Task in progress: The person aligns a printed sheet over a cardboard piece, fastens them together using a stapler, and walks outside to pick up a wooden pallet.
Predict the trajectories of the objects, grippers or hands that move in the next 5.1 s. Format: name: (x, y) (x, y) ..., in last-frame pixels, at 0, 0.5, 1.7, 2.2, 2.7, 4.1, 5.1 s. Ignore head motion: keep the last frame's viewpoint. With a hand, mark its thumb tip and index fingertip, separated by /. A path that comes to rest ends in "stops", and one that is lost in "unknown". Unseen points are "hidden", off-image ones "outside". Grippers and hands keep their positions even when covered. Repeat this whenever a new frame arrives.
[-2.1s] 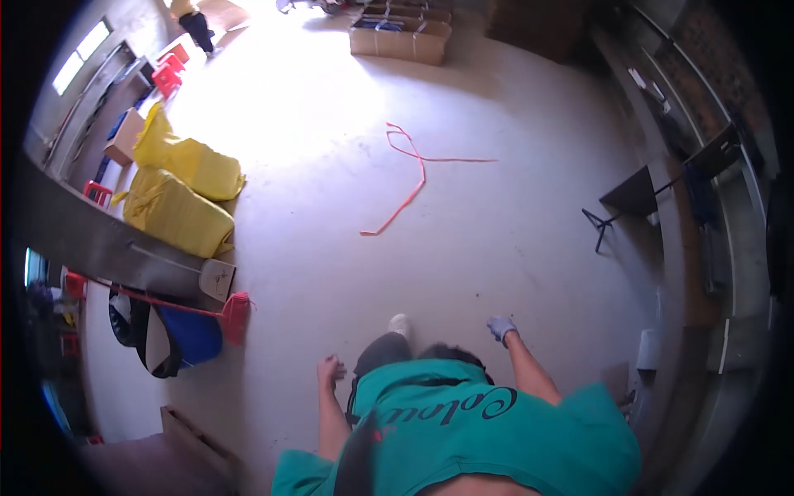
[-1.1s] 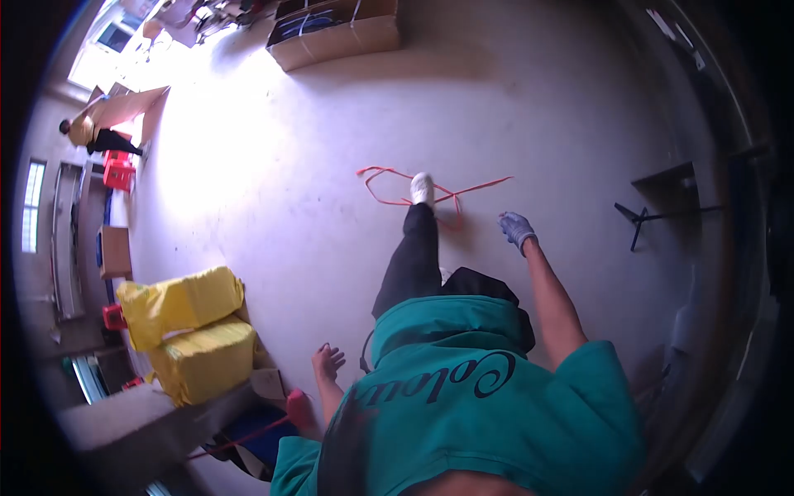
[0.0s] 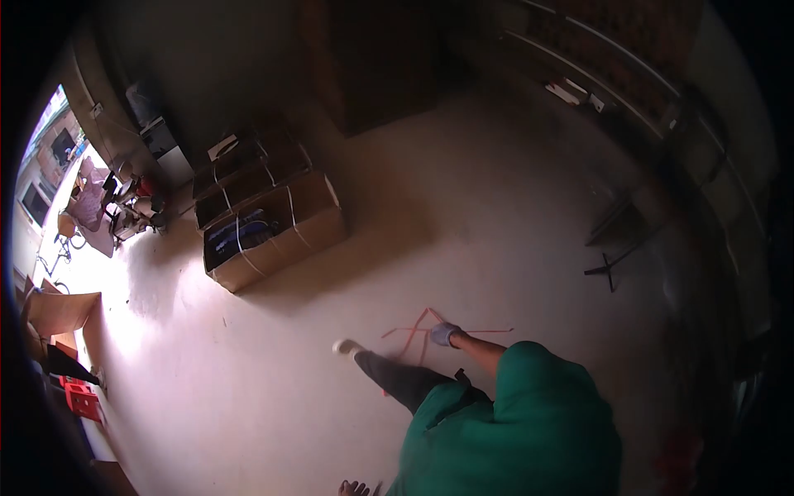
left hand: (354, 480)/(348, 476) (293, 484)/(297, 483) (100, 362)/(104, 363) unknown
right hand: (433, 338)/(435, 338) (258, 331)/(265, 331) (134, 303)/(137, 304) (114, 284)/(114, 285) (89, 267)/(91, 268) (81, 254)/(82, 256) (78, 243)/(79, 245)

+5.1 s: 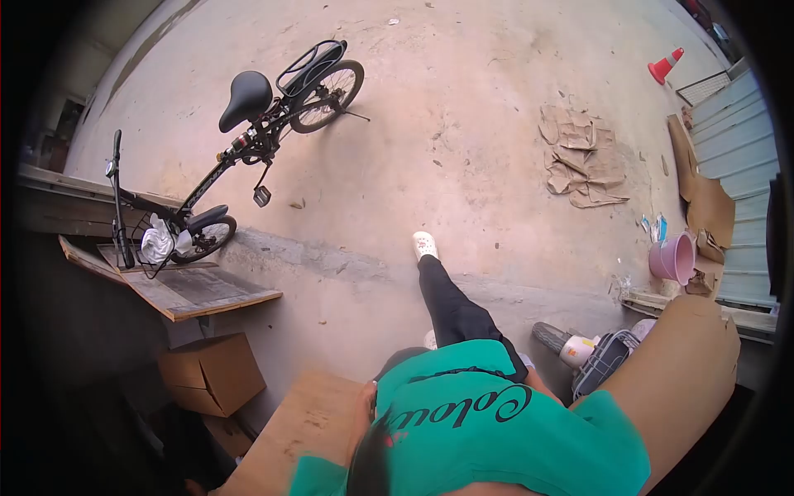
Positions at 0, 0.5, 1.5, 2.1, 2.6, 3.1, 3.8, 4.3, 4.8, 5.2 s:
left hand: (378, 364)/(378, 359) (376, 139)/(376, 141) outside outside outside (216, 6)/(217, 7) (161, 51)/(162, 54) (124, 96)/(126, 96) (105, 129)/(106, 130) (98, 155)/(99, 155)
right hand: (506, 359)/(506, 362) (434, 100)/(433, 104) outside outside outside outside (161, 52)/(162, 53) (146, 73)/(147, 72) (116, 113)/(117, 113) (106, 128)/(107, 129)

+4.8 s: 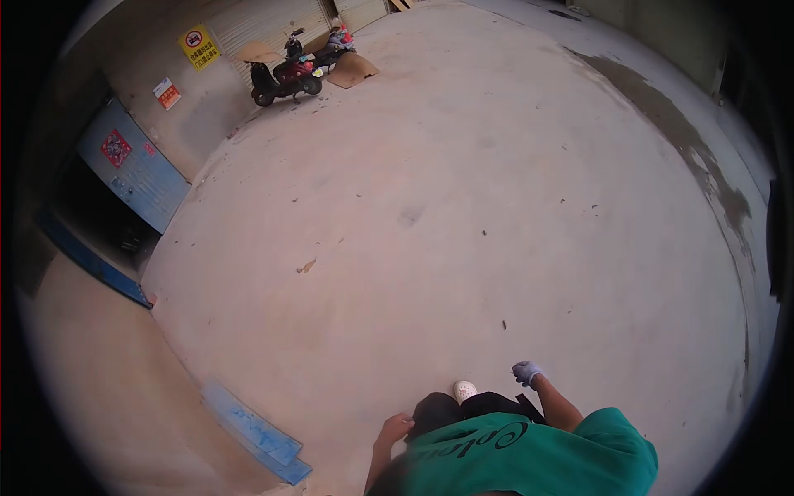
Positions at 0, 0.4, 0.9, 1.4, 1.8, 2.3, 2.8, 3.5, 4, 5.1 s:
left hand: (412, 422)/(411, 422) (387, 298)/(390, 301) (407, 147)/(407, 149) (390, 145)/(389, 150) (401, 86)/(401, 89) (409, 70)/(408, 73) (410, 51)/(410, 54) (415, 35)/(415, 37) (417, 24)/(418, 26) (413, 14)/(413, 15)
right hand: (512, 373)/(512, 374) (499, 265)/(498, 265) (499, 215)/(497, 216) (464, 107)/(464, 111) (463, 96)/(464, 99) (454, 64)/(454, 67) (452, 51)/(454, 53) (449, 31)/(449, 32) (447, 29)/(447, 30) (436, 19)/(437, 20)

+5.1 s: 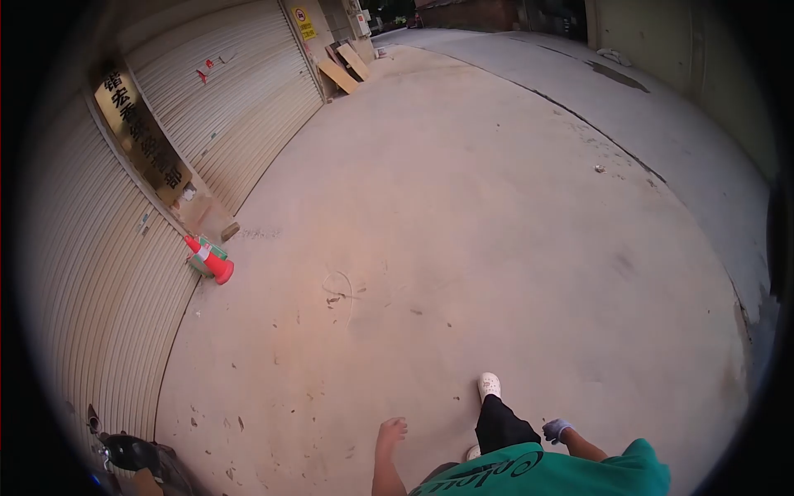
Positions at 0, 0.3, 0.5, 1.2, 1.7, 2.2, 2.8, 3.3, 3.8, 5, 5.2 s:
left hand: (403, 424)/(405, 423) (394, 356)/(403, 357) (390, 322)/(389, 324) (387, 159)/(389, 163) (377, 145)/(378, 149) (381, 105)/(381, 109) (380, 89)/(381, 91) (378, 80)/(379, 82) (376, 67)/(376, 69) stops
right hand: (544, 440)/(542, 436) (516, 349)/(516, 350) (488, 250)/(487, 256) (464, 187)/(463, 189) (431, 116)/(431, 119) (433, 117)/(434, 118) (413, 82)/(413, 83) (415, 81)/(415, 82) (407, 72)/(407, 73) (393, 57)/(393, 58) (389, 55)/(389, 56)

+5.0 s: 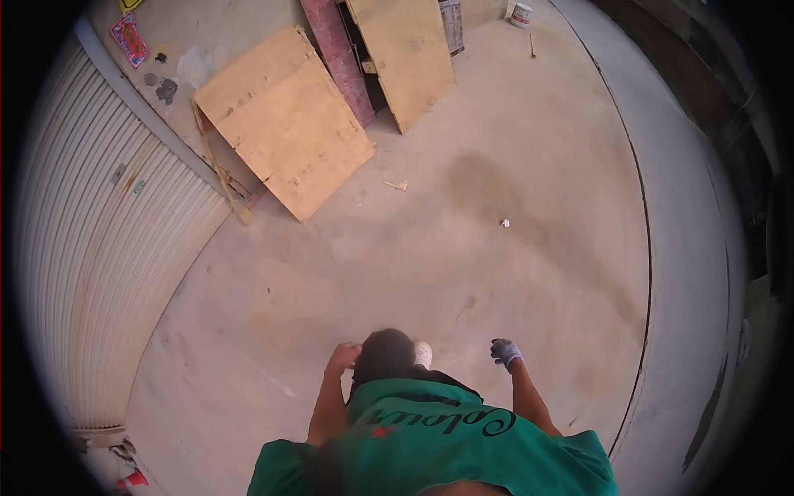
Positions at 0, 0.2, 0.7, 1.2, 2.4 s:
tan plywood-topped wooden pallet: (407, 52) (407, 52) (407, 52) (407, 52) (394, 25)
left hand: (359, 350)/(361, 352) (368, 305)/(368, 309) (401, 156)/(402, 161) (422, 74)/(419, 77) outside
right hand: (492, 346)/(489, 344) (501, 274)/(497, 273) (511, 230)/(511, 227) (516, 114)/(513, 115) (501, 29)/(500, 33)

